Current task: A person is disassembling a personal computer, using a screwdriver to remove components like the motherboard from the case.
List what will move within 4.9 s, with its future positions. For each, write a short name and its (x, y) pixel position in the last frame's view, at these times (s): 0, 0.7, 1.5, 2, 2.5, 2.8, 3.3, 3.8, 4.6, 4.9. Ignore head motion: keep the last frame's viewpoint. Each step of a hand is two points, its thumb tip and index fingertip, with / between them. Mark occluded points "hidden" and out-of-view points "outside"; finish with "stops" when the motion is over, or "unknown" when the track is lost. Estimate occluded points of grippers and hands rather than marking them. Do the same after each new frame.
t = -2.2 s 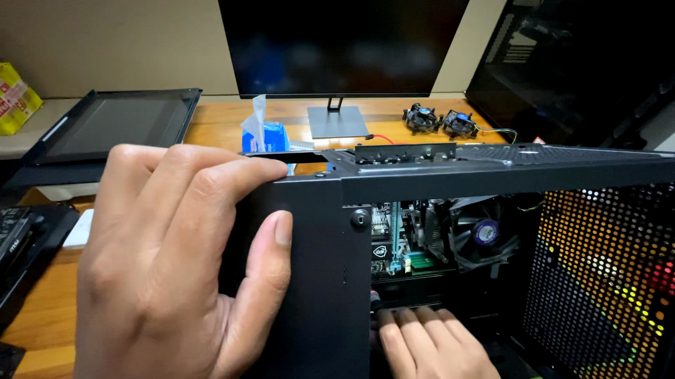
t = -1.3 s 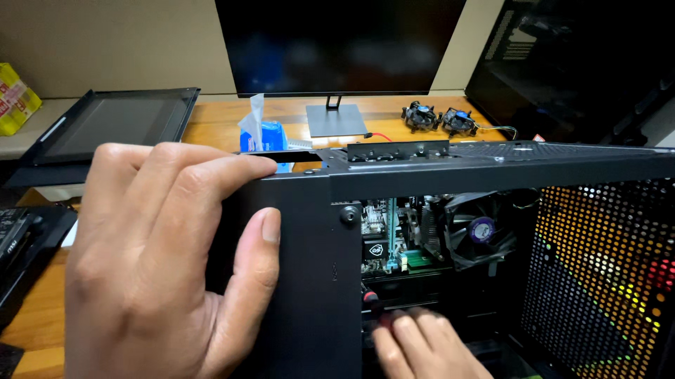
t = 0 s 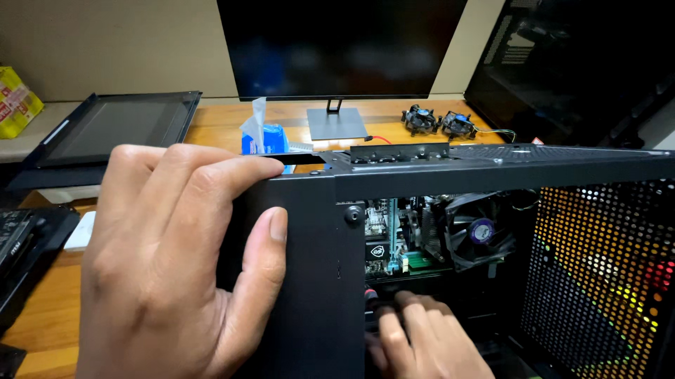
red and black screwdriver: (372, 301) (375, 313) (385, 347) (377, 348) (378, 349) (383, 351) (384, 354) (430, 330) (379, 344) (382, 343)
right hand: (385, 336)/(382, 304) (385, 347)/(375, 339) (369, 295)/(363, 282) (362, 321)/(350, 297) (364, 309)/(353, 288) (366, 310)/(356, 288) (362, 308)/(357, 292) (371, 329)/(371, 327) (366, 351)/(363, 331) (372, 320)/(365, 311)

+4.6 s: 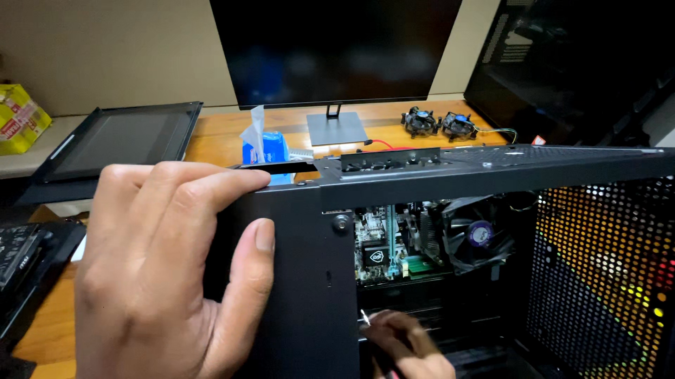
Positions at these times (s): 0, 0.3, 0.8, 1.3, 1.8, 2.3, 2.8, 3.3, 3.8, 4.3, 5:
red and black screwdriver: (380, 350) (383, 349) (391, 359) (383, 342) (383, 341) (389, 344) (382, 343) (379, 329) (373, 317) (383, 358) (378, 357)
right hand: (367, 357)/(363, 337) (372, 326)/(365, 317) (377, 361)/(364, 325) (386, 355)/(372, 326) (373, 365)/(369, 324) (381, 363)/(367, 322) (376, 351)/(362, 331) (371, 350)/(364, 345) (374, 359)/(372, 347) (359, 305)/(359, 288) (361, 332)/(346, 304)

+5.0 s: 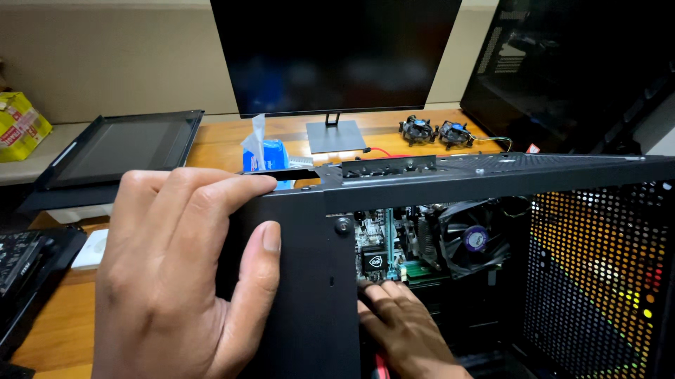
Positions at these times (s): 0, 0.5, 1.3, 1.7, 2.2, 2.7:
right hand: (362, 336)/(347, 307) (364, 329)/(352, 305) (360, 321)/(349, 304) (367, 329)/(349, 306) (356, 314)/(345, 300) (350, 321)/(345, 301)

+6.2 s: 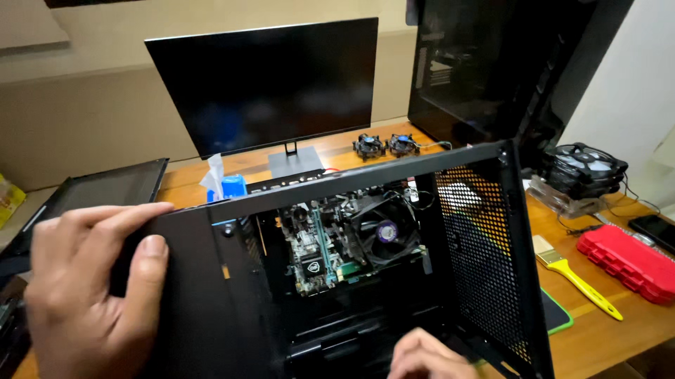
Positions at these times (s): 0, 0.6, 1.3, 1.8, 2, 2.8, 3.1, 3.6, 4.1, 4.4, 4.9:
red and black screwdriver: hidden (376, 302) (365, 236) (380, 226) (376, 229) (385, 253) (372, 240) (372, 231) (342, 202) (344, 193) (350, 191)
open black PC case with motherboard: (327, 290) (331, 286) (308, 295) (270, 310) (266, 318) (330, 302) (343, 315) (352, 309) (343, 318) (340, 318) (339, 307)
left hand: (147, 236)/(161, 208) (144, 247)/(157, 217) (135, 268)/(140, 242) (127, 274)/(129, 247) (125, 280)/(124, 248) (123, 245)/(134, 249) (264, 214)/(251, 215) (312, 190)/(298, 175) (303, 196)/(318, 164) (308, 195)/(321, 167) (314, 187)/(305, 174)

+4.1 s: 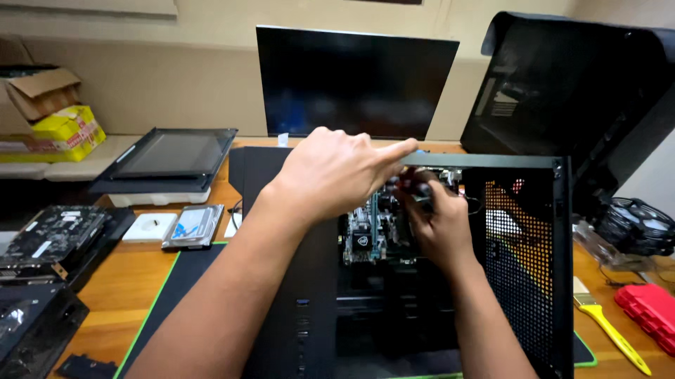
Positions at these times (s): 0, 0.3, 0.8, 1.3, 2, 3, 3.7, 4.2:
left hand: (395, 167)/(408, 146) (397, 168)/(408, 150) (400, 165)/(393, 154) (405, 175)/(384, 155) (401, 171)/(378, 164) (404, 175)/(377, 167) (405, 177)/(378, 168) (396, 173)/(379, 166)
right hand: (392, 196)/(405, 181) (391, 187)/(404, 183) (397, 188)/(408, 177) (396, 189)/(407, 168) (400, 190)/(413, 169) (407, 192)/(409, 174) (402, 190)/(409, 177) (399, 188)/(405, 178)

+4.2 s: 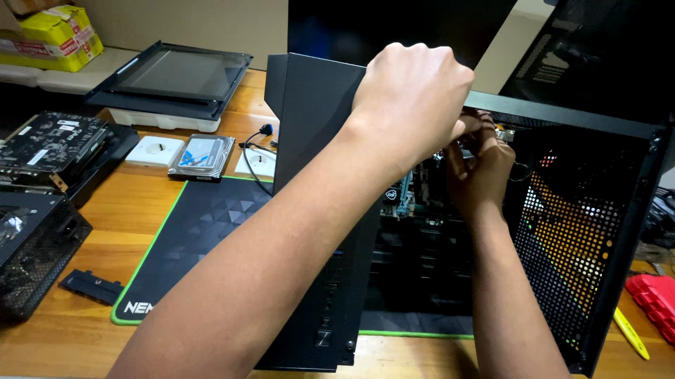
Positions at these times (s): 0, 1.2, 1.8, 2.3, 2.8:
red and black screwdriver: (468, 141) hidden (480, 135) stops
left hand: (455, 117)/(437, 106) (440, 112)/(446, 106) (457, 109)/(451, 96) (450, 97)/(452, 91) unknown
right hand: (449, 137)/(458, 126) (452, 145)/(457, 133) (457, 120)/(476, 130) (461, 130)/(473, 136) (447, 127)/(470, 132)

